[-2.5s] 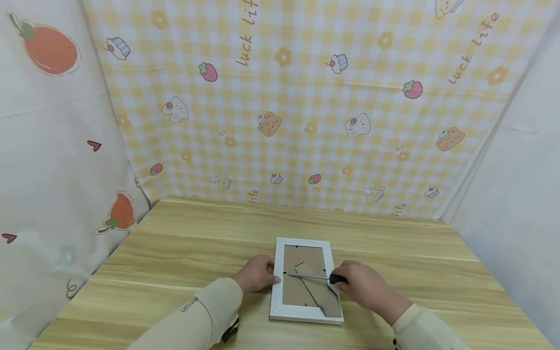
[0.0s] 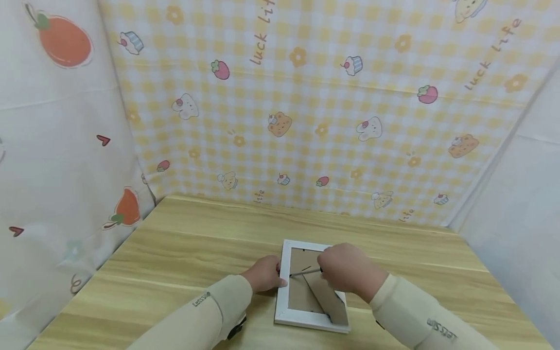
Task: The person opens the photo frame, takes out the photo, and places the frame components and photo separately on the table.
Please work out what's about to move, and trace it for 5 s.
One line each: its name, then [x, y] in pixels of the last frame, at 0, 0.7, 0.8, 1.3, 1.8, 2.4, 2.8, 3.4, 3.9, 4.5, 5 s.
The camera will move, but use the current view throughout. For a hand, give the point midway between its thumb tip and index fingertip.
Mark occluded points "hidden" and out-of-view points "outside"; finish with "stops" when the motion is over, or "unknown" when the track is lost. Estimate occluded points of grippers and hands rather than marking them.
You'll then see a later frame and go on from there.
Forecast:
white photo frame: [311, 284] [308, 290] [304, 291] [302, 294] [308, 290] [312, 283] stops
black-handled screwdriver: [318, 270] hidden hidden hidden hidden [330, 272] [339, 278] [339, 283] [338, 285] [337, 279] [337, 279]
right hand: [326, 278] [293, 263] [289, 263] [286, 266] [298, 267] [334, 284] [342, 293] [342, 298] [340, 299] [340, 294] [340, 292]

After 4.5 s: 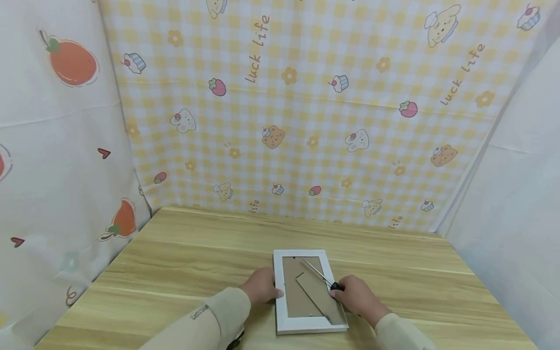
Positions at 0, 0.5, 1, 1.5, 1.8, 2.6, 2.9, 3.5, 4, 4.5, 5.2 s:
black-handled screwdriver: [331, 284] [331, 284] [340, 289] [338, 300] [339, 302] [344, 290] [349, 283] [343, 298] [342, 298] [342, 291] [347, 295]
left hand: [276, 295] [277, 298] [266, 278] [268, 270] [268, 270] [266, 276] [263, 271] [264, 263] [263, 267] [258, 277] [262, 269]
right hand: [333, 299] [333, 297] [340, 304] [339, 316] [340, 315] [346, 303] [350, 298] [344, 312] [345, 311] [346, 302] [348, 308]

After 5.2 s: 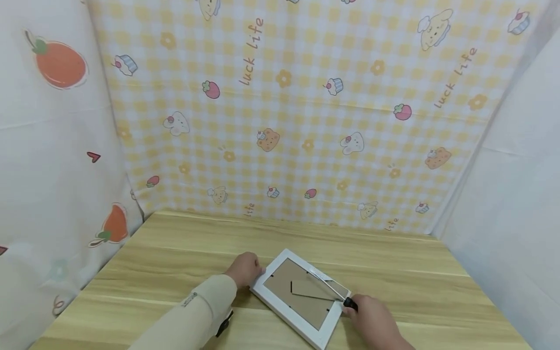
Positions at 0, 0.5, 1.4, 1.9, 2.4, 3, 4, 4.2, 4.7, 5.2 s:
black-handled screwdriver: [343, 299] [340, 301] [337, 289] [335, 298] [333, 293] [332, 289] [332, 299] stops
left hand: [257, 274] [261, 276] [255, 288] [258, 281] [256, 285] [255, 288] [249, 303] stops
right hand: [344, 313] [340, 314] [338, 302] [336, 312] [336, 306] [335, 304] [334, 313] stops

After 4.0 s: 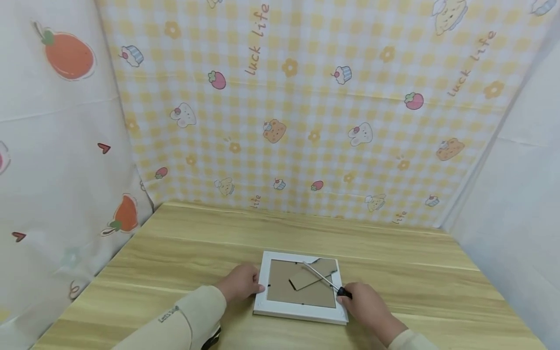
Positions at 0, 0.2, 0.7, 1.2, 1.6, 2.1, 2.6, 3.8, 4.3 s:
black-handled screwdriver: [337, 290] [336, 290] [336, 290] [336, 289] [334, 288] [329, 286] [320, 287] [311, 286] [308, 283]
right hand: [339, 303] [339, 303] [338, 303] [341, 303] [336, 302] [331, 299] [322, 299] [316, 300] [313, 292]

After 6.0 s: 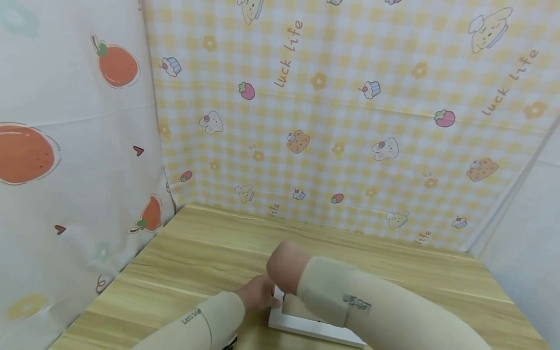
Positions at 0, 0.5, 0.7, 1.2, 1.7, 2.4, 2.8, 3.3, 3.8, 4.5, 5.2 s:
white photo frame: [306, 313] [317, 303] stops
black-handled screwdriver: hidden [310, 285] [318, 286] [335, 293] [355, 300] [355, 310] [356, 308] [357, 305] [359, 305] [356, 299] [355, 297]
right hand: [285, 281] [319, 294] [325, 296] [339, 307] [358, 316] [358, 325] [358, 321] [360, 318] [362, 319] [358, 312] [357, 309]

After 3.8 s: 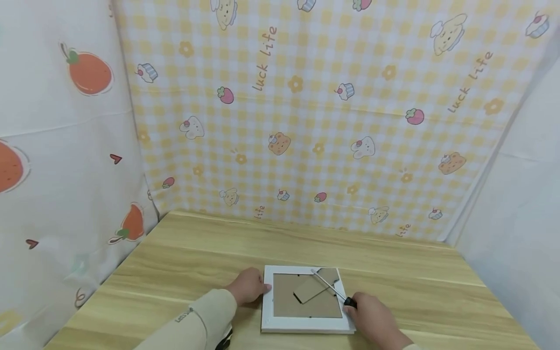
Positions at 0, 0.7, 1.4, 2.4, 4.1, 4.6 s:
left hand: [262, 293] [262, 298] [264, 300] [254, 278] unknown

